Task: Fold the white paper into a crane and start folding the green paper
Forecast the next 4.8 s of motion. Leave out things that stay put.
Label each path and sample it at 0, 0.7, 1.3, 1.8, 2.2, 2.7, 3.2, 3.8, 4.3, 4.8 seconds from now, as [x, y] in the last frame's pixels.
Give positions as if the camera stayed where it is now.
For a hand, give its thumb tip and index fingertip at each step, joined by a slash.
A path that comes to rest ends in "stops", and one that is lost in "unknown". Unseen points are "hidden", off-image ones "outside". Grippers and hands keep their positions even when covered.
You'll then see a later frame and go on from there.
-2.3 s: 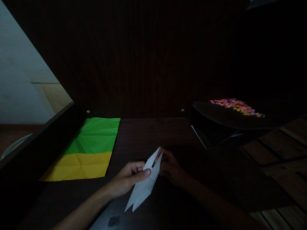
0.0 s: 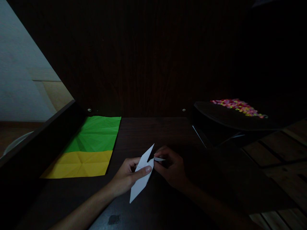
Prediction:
white paper crane: [143, 172] [141, 168] [142, 170] [141, 173] [140, 174] [139, 175] [139, 174] [140, 179] [143, 176] [142, 171]
left hand: [153, 169]/[152, 170] [149, 162]/[148, 165] [149, 162]/[149, 162] [148, 161]/[148, 163] [148, 161]/[146, 164] [147, 160]/[144, 166] [147, 161]/[146, 166] [148, 162]/[146, 167] [147, 160]/[146, 165] [144, 157]/[145, 164]
right hand: [154, 161]/[156, 158] [154, 157]/[152, 158] [152, 158]/[151, 161] [149, 162]/[151, 163] [150, 162]/[152, 159] [151, 163]/[154, 163] [146, 165]/[148, 167] [146, 168]/[149, 175] [149, 162]/[153, 172] [146, 171]/[147, 168]

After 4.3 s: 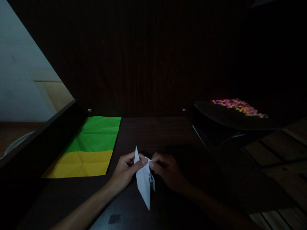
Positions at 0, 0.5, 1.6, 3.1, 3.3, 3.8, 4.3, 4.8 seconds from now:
white paper crane: [144, 175] [142, 171] [141, 171] [140, 175] [140, 167] [140, 160] [145, 161] [150, 157]
left hand: [148, 160]/[147, 164] [145, 157]/[146, 163] [147, 158]/[148, 166] [144, 155]/[145, 162] [140, 151]/[141, 150] [132, 150]/[131, 152] [136, 155]/[137, 158] [148, 161]/[145, 148]
right hand: [150, 162]/[153, 171] [147, 170]/[147, 168] [146, 167]/[150, 172] [144, 172]/[149, 173] [144, 175]/[146, 170] [150, 166]/[148, 164] [149, 167]/[146, 164] [154, 161]/[154, 165]

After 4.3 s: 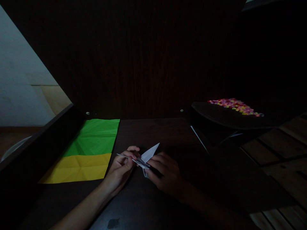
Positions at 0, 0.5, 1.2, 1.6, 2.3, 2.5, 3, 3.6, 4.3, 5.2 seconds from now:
white paper crane: [143, 163] [148, 159] [145, 161] [143, 162] [146, 169] [147, 168] [146, 172] [147, 170] [148, 168] [148, 166]
left hand: [133, 158]/[135, 161] [146, 163]/[143, 150] [145, 164]/[142, 150] [143, 162]/[140, 150] [147, 169]/[144, 156] [147, 169]/[143, 166] [148, 174]/[145, 179] [147, 172]/[145, 177] [147, 169]/[145, 175] [147, 168]/[144, 173]
right hand: [148, 169]/[144, 166] [153, 163]/[152, 167] [150, 165]/[151, 167] [158, 164]/[155, 161] [146, 165]/[150, 170] [148, 164]/[154, 172] [146, 167]/[152, 177] [148, 162]/[151, 172] [149, 160]/[151, 164] [150, 158]/[152, 162]

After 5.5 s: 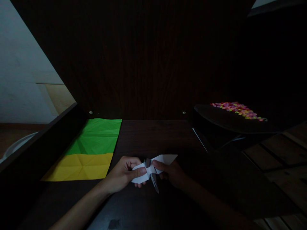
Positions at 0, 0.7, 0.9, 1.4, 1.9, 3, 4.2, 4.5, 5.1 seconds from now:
white paper crane: [151, 169] [151, 167] [151, 167] [151, 167] [151, 166] [151, 163] [151, 164] [150, 162] [150, 161]
left hand: [148, 171]/[145, 176] [148, 169]/[144, 175] [148, 170]/[143, 176] [148, 169]/[144, 175] [149, 169]/[146, 174] [149, 166]/[147, 172] [149, 167]/[147, 172] [148, 166]/[144, 172] [146, 162]/[147, 166]
right hand: [152, 162]/[154, 166] [154, 159]/[156, 161] [154, 160]/[156, 161] [154, 160]/[157, 162] [154, 157]/[155, 159] [154, 155]/[155, 155] [154, 155]/[156, 163] stops

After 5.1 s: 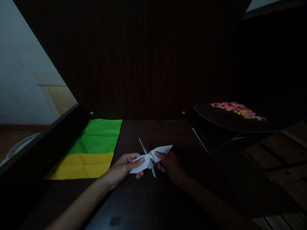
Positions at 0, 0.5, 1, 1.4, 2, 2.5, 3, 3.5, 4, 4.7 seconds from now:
white paper crane: [150, 159] [149, 161] [147, 158] [143, 150] [155, 145] [176, 126] [176, 123] stops
left hand: [146, 160]/[147, 165] [148, 162]/[147, 167] [145, 157]/[146, 163] [142, 152]/[143, 156] [137, 147]/[143, 155] [138, 150]/[143, 158] [139, 151]/[143, 159] [141, 154]/[145, 162] [144, 159]/[145, 166] [143, 158]/[143, 165]
right hand: [154, 152]/[156, 160] [151, 157]/[153, 160] [155, 150]/[157, 161] [158, 153]/[160, 154] [164, 144]/[164, 148] [183, 125]/[183, 129] [181, 124]/[182, 127] [178, 136]/[180, 140] [174, 139]/[176, 143] [183, 123]/[183, 123]

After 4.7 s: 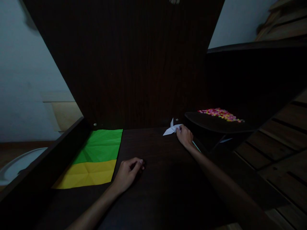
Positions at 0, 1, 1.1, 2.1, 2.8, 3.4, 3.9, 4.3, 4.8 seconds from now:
white paper crane: [173, 129] [141, 159] [141, 159] [141, 170] [140, 170] [140, 167] [142, 161] [148, 172] [148, 174]
left hand: [144, 161]/[145, 168] [139, 158]/[138, 157] [139, 159]/[138, 157] [141, 166]/[140, 166] [141, 167]/[138, 167] [139, 163]/[138, 163] [138, 158]/[140, 159] [138, 157]/[139, 159] [139, 163]/[145, 159]
right hand: [178, 129]/[178, 129] [154, 161]/[153, 158] [153, 163]/[152, 159] [150, 172]/[148, 174] [148, 174]/[147, 177] [159, 176]/[154, 170] [146, 173]/[147, 160] [147, 159]/[148, 160] [154, 178]/[157, 176]

